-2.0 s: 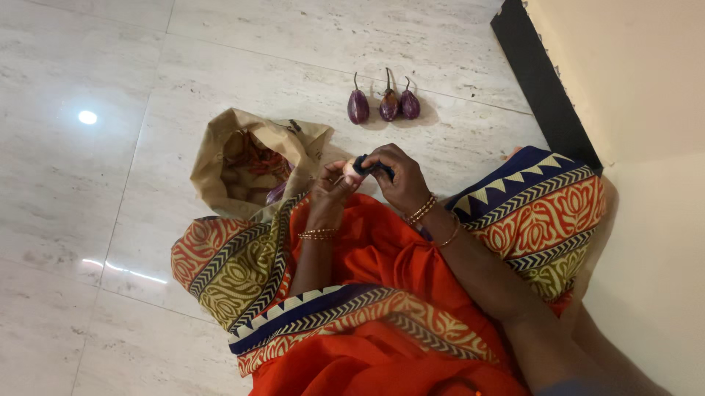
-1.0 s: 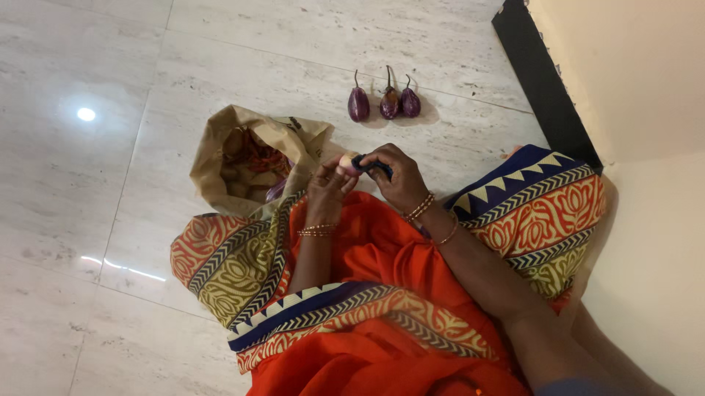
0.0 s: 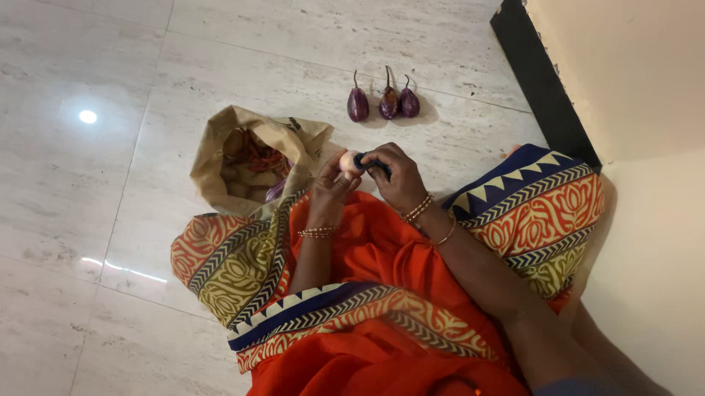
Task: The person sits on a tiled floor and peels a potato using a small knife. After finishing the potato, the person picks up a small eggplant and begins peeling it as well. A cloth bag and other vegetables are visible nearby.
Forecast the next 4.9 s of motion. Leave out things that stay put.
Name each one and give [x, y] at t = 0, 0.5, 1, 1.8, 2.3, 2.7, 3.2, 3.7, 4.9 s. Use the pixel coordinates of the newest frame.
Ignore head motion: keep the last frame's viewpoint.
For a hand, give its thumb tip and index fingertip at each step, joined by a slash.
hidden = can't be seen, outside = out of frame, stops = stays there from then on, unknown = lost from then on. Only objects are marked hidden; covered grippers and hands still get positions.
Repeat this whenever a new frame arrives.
small pale pink onion: [350, 163] [361, 175] [356, 172] [350, 162] [341, 158] [351, 160] [366, 172] [354, 162] [362, 181]
small dark blue cloth: [370, 164] [374, 165] [361, 182] [372, 161] [363, 168] [354, 168] [368, 161] [372, 158] [361, 171]
left hand: [350, 171]/[345, 152] [359, 188]/[357, 159] [368, 192]/[360, 158] [344, 169]/[339, 154] [347, 170]/[331, 155] [358, 176]/[345, 157] [369, 184]/[356, 163] [354, 174]/[342, 158] [367, 188]/[354, 172]
right hand: [370, 169]/[367, 161] [376, 166]/[369, 161] [372, 179]/[358, 178] [368, 163]/[368, 151] [360, 177]/[356, 165] [368, 174]/[356, 166] [380, 162]/[367, 157] [374, 158]/[370, 148] [373, 172]/[359, 167]

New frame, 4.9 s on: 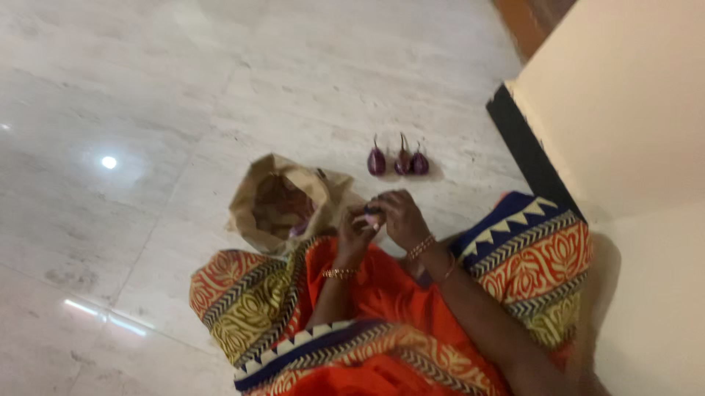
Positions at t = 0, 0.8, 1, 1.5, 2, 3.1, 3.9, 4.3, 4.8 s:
small pale pink onion: [373, 219] [360, 222] [360, 222] [366, 209] [359, 208] [359, 207] [365, 218] [365, 213] [373, 219]
small dark blue cloth: [374, 209] [364, 221] [367, 218] [381, 201] [362, 201] [365, 209] [369, 213] stops
left hand: [378, 226]/[366, 210] [376, 220]/[365, 204] [377, 220]/[367, 207] [364, 215]/[359, 207] [363, 212]/[349, 202] [362, 215]/[354, 206] [376, 220]/[367, 204] [372, 218]/[363, 203] [381, 223]/[373, 207]
right hand: [386, 211]/[372, 205] [369, 211]/[358, 214] [367, 213]/[358, 214] [379, 203]/[377, 195] [369, 209]/[365, 203] [372, 211]/[364, 202] [382, 207]/[367, 207] stops

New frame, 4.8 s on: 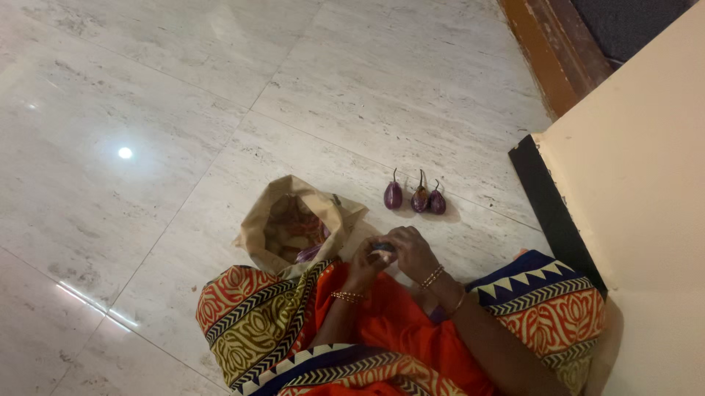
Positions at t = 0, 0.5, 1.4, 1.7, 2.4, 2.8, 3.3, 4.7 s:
small pale pink onion: [382, 253] [374, 249] [379, 251] [377, 251] [379, 250] [370, 240] [377, 250] [376, 242]
left hand: [390, 258]/[384, 242] [381, 253]/[375, 238] [388, 253]/[380, 238] [384, 253]/[377, 237] [386, 255]/[379, 240] [374, 248]/[367, 234] [384, 254]/[377, 238] [382, 249]/[376, 234]

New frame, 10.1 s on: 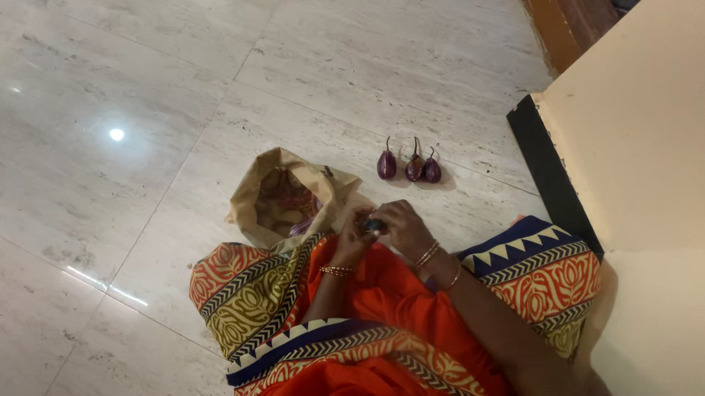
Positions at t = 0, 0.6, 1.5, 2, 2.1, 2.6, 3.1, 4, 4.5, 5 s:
small pale pink onion: [371, 228] [380, 228] [379, 227] [360, 223] [361, 226] [365, 228] [348, 191] [340, 173] [335, 164] [335, 164]
small dark blue cloth: [374, 224] [378, 218] [386, 215] [377, 223] [378, 225] [383, 223] [398, 214] stops
left hand: [380, 233]/[371, 209] [372, 229]/[371, 218] [377, 229]/[372, 219] [361, 224]/[355, 217] [363, 227]/[358, 220] [365, 229]/[359, 221] [354, 195]/[344, 185] [350, 177]/[345, 155] [313, 175]/[312, 176] [267, 187]/[249, 176]
right hand: [388, 220]/[375, 217] [390, 216]/[382, 212] [390, 215]/[383, 210] [385, 224]/[375, 219] [385, 223]/[376, 219] [389, 224]/[380, 217] [404, 214]/[398, 209] stops

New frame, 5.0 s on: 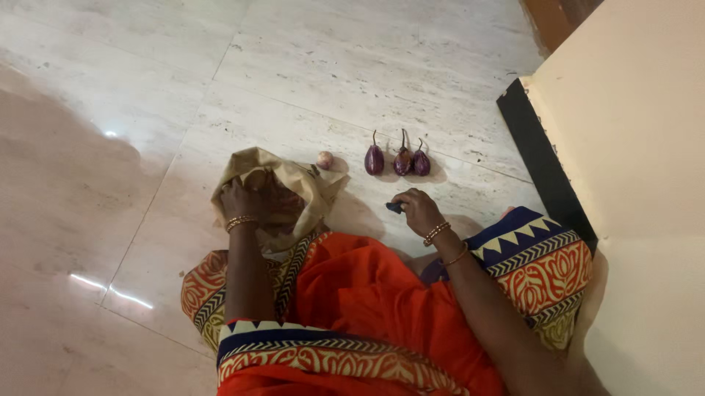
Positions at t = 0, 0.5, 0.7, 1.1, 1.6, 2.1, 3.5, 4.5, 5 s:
small dark blue cloth: [394, 207] [394, 208] [394, 208] [392, 206] [393, 199] [371, 217] [359, 225] [364, 229] [355, 229]
small brown potato: hidden hidden hidden hidden [323, 196] [362, 212] [356, 216] [359, 217] [349, 216]
left hand: [258, 188]/[239, 179] [263, 185]/[249, 177] [268, 181]/[255, 181] [272, 187]/[251, 186] [323, 197]/[321, 197] [350, 212]/[370, 211] [347, 214]/[369, 213] [344, 216]/[368, 216] [332, 213]/[355, 211]
right hand: [403, 206]/[395, 203] [402, 207]/[395, 205] [402, 208]/[394, 206] [401, 206]/[393, 203] [398, 199]/[392, 191] [377, 224]/[363, 216] [369, 233]/[361, 227] [377, 221]/[361, 219] [372, 233]/[355, 229]

